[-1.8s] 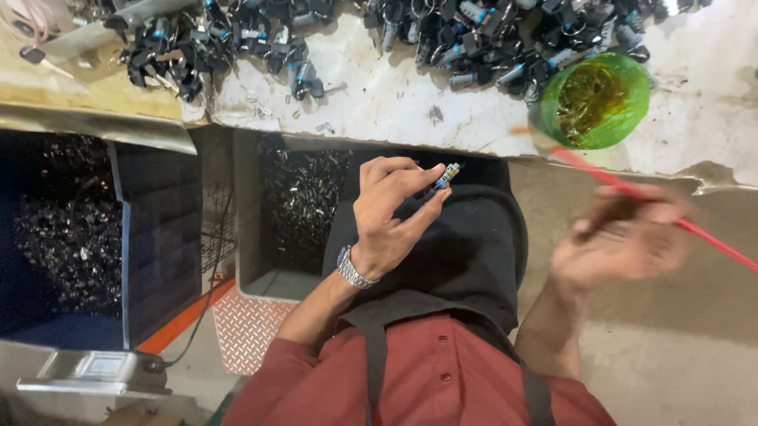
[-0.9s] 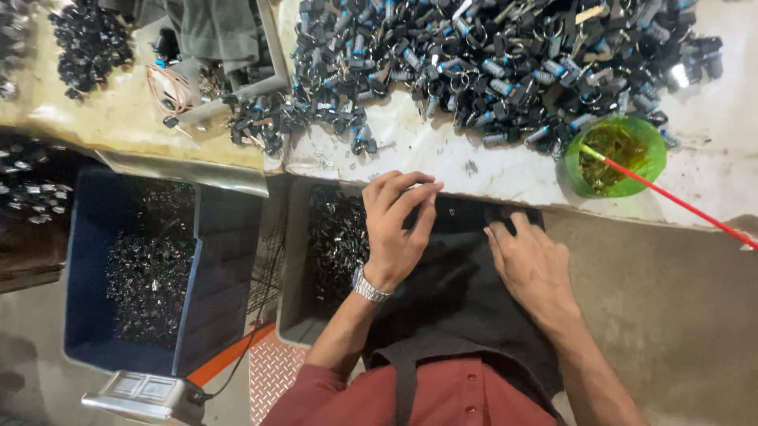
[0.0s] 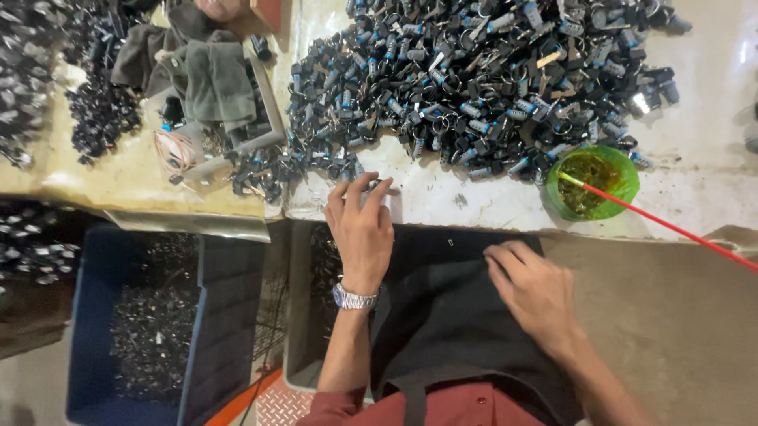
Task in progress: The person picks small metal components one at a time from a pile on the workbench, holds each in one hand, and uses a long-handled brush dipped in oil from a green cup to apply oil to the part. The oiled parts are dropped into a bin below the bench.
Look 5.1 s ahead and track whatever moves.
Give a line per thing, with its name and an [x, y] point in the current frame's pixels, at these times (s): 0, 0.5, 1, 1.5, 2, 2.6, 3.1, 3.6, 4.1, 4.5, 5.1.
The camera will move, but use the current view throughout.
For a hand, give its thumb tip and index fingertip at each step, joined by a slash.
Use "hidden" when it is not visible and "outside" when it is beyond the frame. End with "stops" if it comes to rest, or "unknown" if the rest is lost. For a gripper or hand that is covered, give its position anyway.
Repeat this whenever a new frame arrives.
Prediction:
long red-handled brush: [661, 221] [661, 221] [661, 221] [661, 221] [661, 221] [661, 221] [661, 221] [653, 255] [574, 275] [627, 230] [672, 254]
grey-blue lock cylinder with key: hidden [368, 190] [364, 193] [371, 189] [404, 243] [466, 271] [474, 277] [455, 263] [457, 263] [364, 262] hidden
grey-blue lock cylinder with key: hidden hidden hidden hidden [344, 190] [344, 190] [344, 190] [344, 190] [344, 190] [344, 190] [346, 206]
left hand: [378, 209]/[387, 184] [392, 206]/[385, 182] [369, 212]/[378, 183] [367, 200]/[361, 187] [404, 250]/[406, 226] [452, 268]/[472, 266] [464, 287]/[470, 274] [441, 257]/[459, 260] [443, 255]/[461, 256] [361, 258]/[356, 255] [346, 216]/[335, 211]
right hand: [493, 268]/[490, 250] [484, 223]/[484, 213] [475, 225]/[478, 219] [473, 223]/[479, 222] [484, 235]/[490, 233] [478, 270]/[485, 263] [483, 282]/[492, 272] [710, 281]/[681, 277] [622, 281]/[598, 284] [674, 262]/[651, 255] [471, 264]/[482, 230]

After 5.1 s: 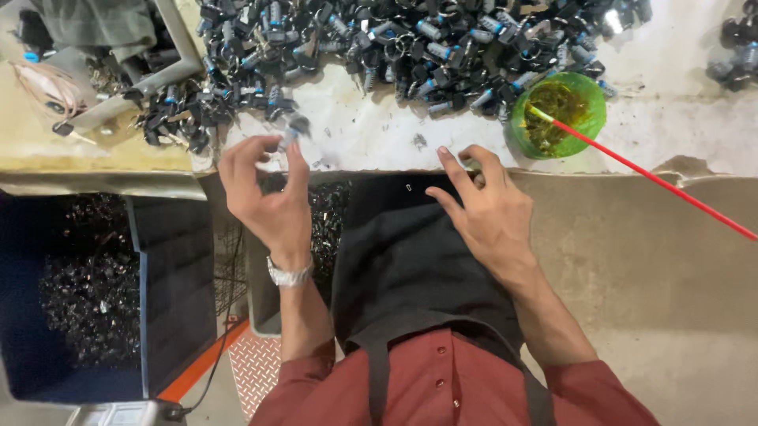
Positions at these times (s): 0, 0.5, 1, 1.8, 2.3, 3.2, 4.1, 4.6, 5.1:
long red-handled brush: [647, 174] [647, 174] [647, 174] [645, 178] [594, 200] [651, 166] stops
grey-blue lock cylinder with key: [290, 135] [395, 181] [438, 204] [442, 198] [439, 193] hidden hidden hidden hidden
grey-blue lock cylinder with key: hidden hidden hidden hidden hidden [293, 98] [412, 166] [444, 198] [453, 205]
left hand: [292, 147]/[278, 143] [387, 190]/[400, 173] [443, 217]/[433, 190] [448, 212]/[437, 184] [445, 206]/[433, 180] [320, 123]/[315, 117] [412, 183]/[406, 158] [428, 199]/[444, 194] [436, 214]/[446, 201]
right hand: [437, 194]/[449, 156] [438, 190]/[438, 150] [454, 198]/[459, 193] [666, 177]/[648, 166] [634, 204]/[607, 202] [433, 183]/[441, 154] [450, 179]/[449, 168] [457, 201]/[464, 193] [463, 209]/[474, 200]

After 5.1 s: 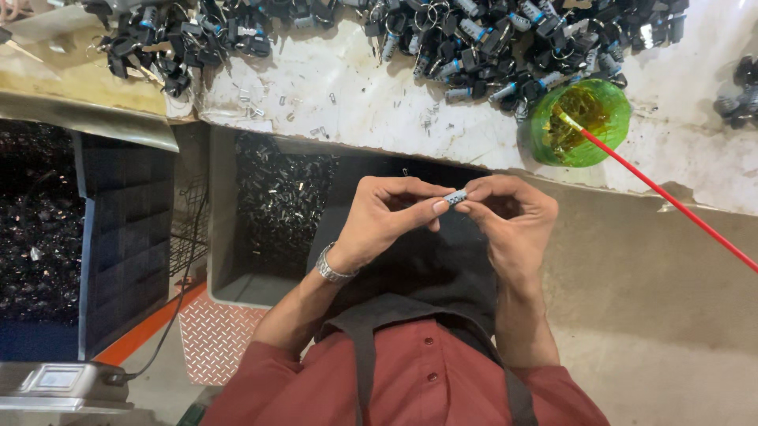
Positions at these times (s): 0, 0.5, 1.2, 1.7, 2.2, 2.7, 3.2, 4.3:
long red-handled brush: [660, 192] [682, 220] [659, 212] [666, 189] stops
grey-blue lock cylinder with key: [455, 199] [448, 179] [418, 192] hidden hidden hidden hidden hidden
grey-blue lock cylinder with key: hidden hidden hidden hidden [335, 92] [379, 129] [445, 170] [465, 193]
left hand: [437, 206]/[448, 193] [430, 173]/[444, 187] [402, 186]/[416, 191] [267, 67]/[244, 35] [340, 109]/[321, 90] [383, 145]/[371, 119] [426, 171]/[447, 173] [448, 200]/[462, 190]
right hand: [463, 204]/[476, 197] [696, 222]/[663, 210] [679, 222]/[649, 204] [553, 175]/[566, 180] [426, 170]/[445, 122] [448, 145]/[448, 131] [477, 172]/[481, 161] [491, 194]/[512, 185]

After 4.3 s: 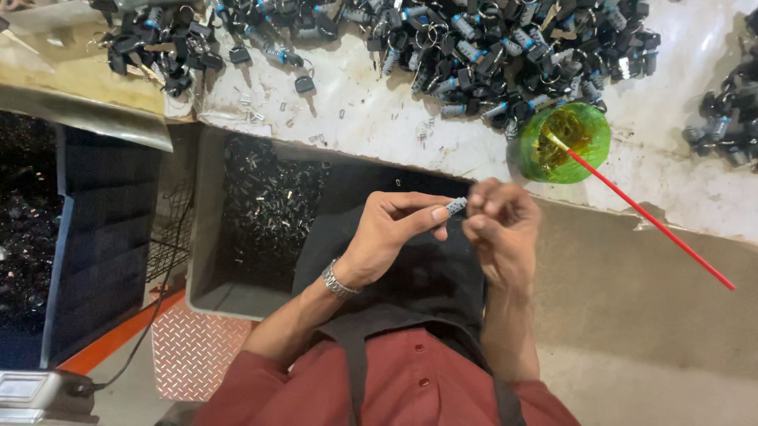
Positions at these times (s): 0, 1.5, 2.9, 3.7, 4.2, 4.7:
long red-handled brush: [640, 209] [640, 209] [640, 209] [640, 209] [640, 209] [666, 229]
grey-blue lock cylinder with key: hidden hidden [379, 145] [433, 191] [444, 201] [443, 191]
left hand: [439, 213]/[452, 204] [277, 138]/[267, 130] [394, 151]/[393, 103] [430, 200]/[432, 175] [437, 212]/[439, 188] [440, 207]/[438, 178]
right hand: [480, 209]/[500, 201] [569, 193]/[573, 197] [437, 146]/[436, 130] [445, 191]/[452, 184] [454, 207]/[466, 198] [716, 254]/[664, 232]

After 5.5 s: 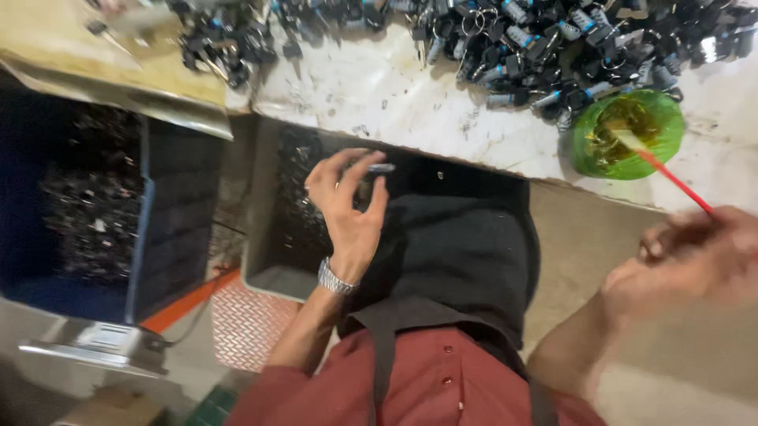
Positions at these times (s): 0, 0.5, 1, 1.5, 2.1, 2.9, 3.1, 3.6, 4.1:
long red-handled brush: [699, 202] [714, 203] [714, 203] [714, 203] [714, 203] [686, 185] [724, 203] [618, 219] [647, 217]
grey-blue lock cylinder with key: hidden hidden [397, 86] [483, 172] [492, 169] [486, 169] [478, 173] stops
left hand: [391, 179]/[385, 156] [441, 49]/[424, 32] [409, 97]/[400, 75] [473, 185]/[488, 152] [483, 194]/[488, 164] [483, 187]/[490, 152] [475, 190]/[473, 161] stops
right hand: outside/[725, 219] [538, 204]/[543, 198] [476, 171]/[489, 141] [498, 178]/[502, 166] [506, 175]/[514, 166] [726, 206]/[686, 196] outside/[726, 218] [660, 224]/[615, 217] [678, 233]/[646, 218]

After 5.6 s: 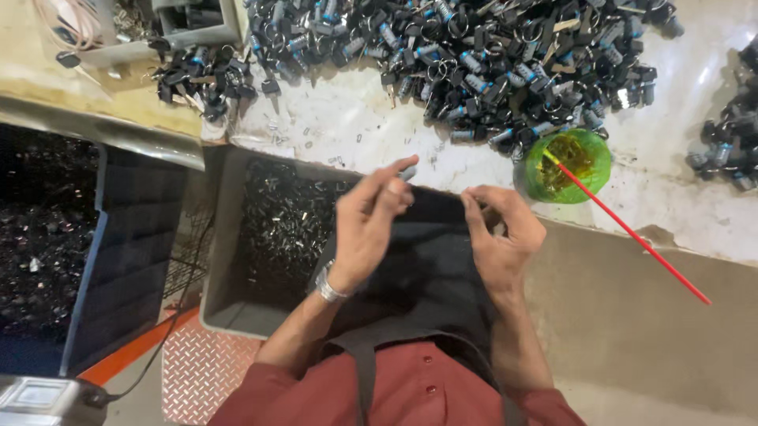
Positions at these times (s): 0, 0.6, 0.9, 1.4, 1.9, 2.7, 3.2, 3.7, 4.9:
long red-handled brush: [627, 226] [627, 226] [627, 226] [627, 226] [627, 226] [627, 226] [627, 226] [627, 226] [581, 244]
grey-blue lock cylinder with key: [405, 175] [458, 215] [449, 215] hidden hidden hidden hidden hidden hidden
grey-blue lock cylinder with key: hidden hidden hidden hidden hidden [355, 93] [454, 208] [458, 224] [468, 205]
left hand: [405, 183]/[413, 164] [453, 232]/[450, 206] [434, 231]/[435, 208] [363, 134]/[367, 114] [363, 69]/[350, 54] [368, 100]/[355, 77] [440, 191]/[458, 204] [446, 222]/[445, 226] [461, 220]/[460, 195]
right hand: [467, 197]/[474, 191] [470, 214]/[477, 207] [481, 219]/[489, 214] [475, 214]/[477, 209] [465, 203]/[467, 194] [464, 200]/[468, 197] [469, 208]/[474, 203] [461, 229]/[473, 214] [635, 261]/[604, 252]

